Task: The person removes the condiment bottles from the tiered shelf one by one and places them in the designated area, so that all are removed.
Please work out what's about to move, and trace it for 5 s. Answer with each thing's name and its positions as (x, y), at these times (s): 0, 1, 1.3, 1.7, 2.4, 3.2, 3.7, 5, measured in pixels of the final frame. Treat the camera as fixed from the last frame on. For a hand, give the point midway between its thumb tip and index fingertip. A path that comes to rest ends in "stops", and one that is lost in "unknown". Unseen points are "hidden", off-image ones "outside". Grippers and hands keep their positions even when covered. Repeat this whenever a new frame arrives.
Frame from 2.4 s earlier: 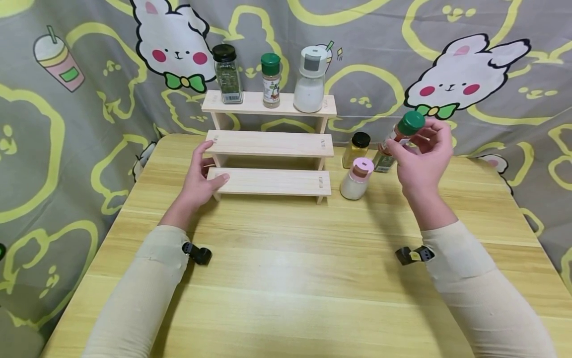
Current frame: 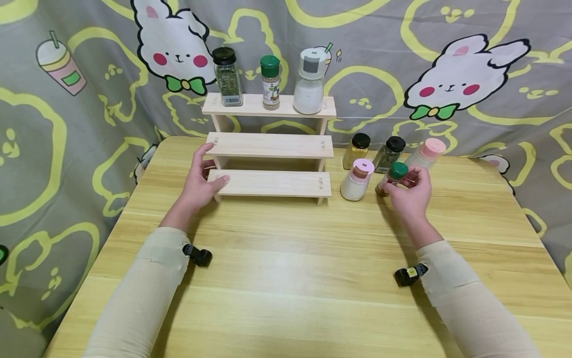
right hand: (395, 176) (395, 178) (397, 174) (399, 168) (402, 151) (393, 128) (373, 115) (325, 85)

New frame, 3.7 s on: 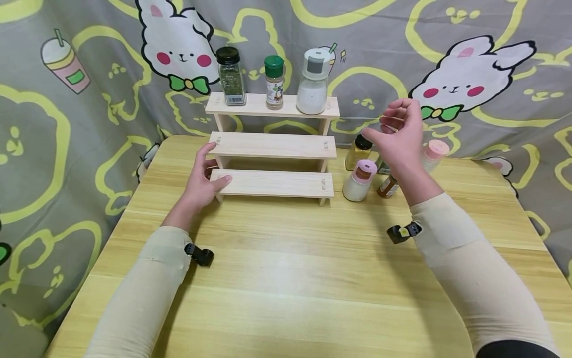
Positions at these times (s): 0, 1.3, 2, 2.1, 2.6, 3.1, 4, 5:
white salt dispenser with grey button: (314, 83) (314, 83) (313, 81) (313, 81) (314, 81) (314, 81) (324, 83) (353, 87)
right hand: (377, 115) (329, 85) (313, 78) (312, 78) (313, 78) (313, 78) (324, 82) (352, 85)

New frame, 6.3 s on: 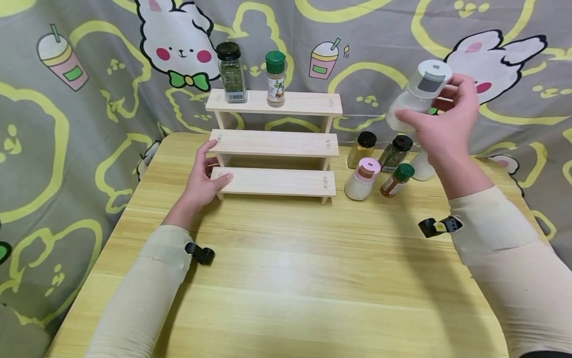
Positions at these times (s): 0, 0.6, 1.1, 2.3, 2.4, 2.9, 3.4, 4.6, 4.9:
white salt dispenser with grey button: (418, 96) (445, 111) (459, 126) (466, 159) (465, 162) (457, 174) (452, 180) (440, 186) (440, 186)
right hand: (420, 94) (448, 105) (464, 119) (471, 156) (470, 159) (461, 168) (457, 174) (444, 182) (443, 182)

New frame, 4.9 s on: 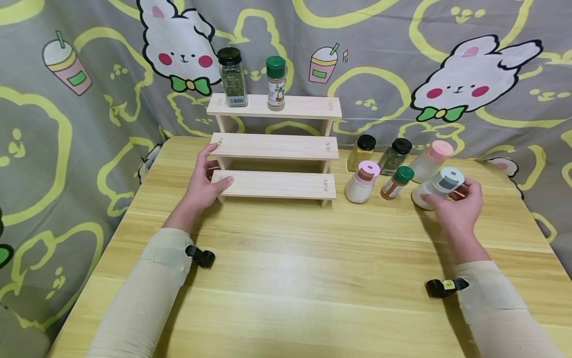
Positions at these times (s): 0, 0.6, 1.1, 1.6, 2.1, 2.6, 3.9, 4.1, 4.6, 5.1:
white salt dispenser with grey button: (438, 188) (436, 189) (425, 184) stops
right hand: (442, 184) (443, 184) (451, 181) (471, 168) (476, 146) (461, 129) (396, 103) (385, 100) (361, 90) (341, 85)

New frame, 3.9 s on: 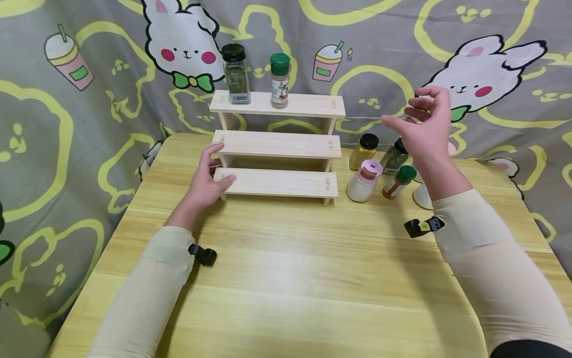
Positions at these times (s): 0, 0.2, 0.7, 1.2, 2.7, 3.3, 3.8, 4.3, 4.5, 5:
right hand: (401, 102) (390, 99) (366, 88) (345, 83) (284, 73) (281, 72) (280, 73) (282, 71) (283, 69) (287, 67)

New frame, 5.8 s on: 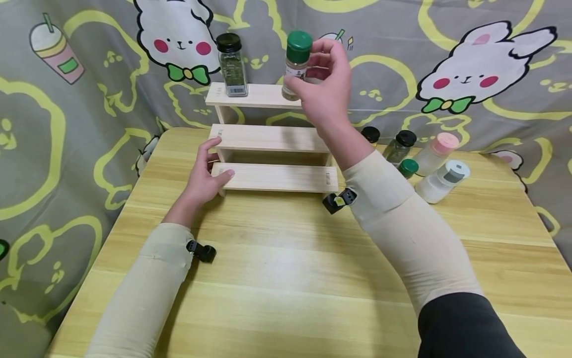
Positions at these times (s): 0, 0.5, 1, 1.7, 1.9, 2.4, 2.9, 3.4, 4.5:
green-capped pepper shaker with white label: (296, 66) (314, 70) (337, 77) (362, 96) (370, 106) (385, 128) (386, 156) (384, 176) (367, 206)
right hand: (297, 62) (315, 65) (338, 74) (365, 92) (374, 101) (388, 125) (391, 153) (388, 177) (373, 206)

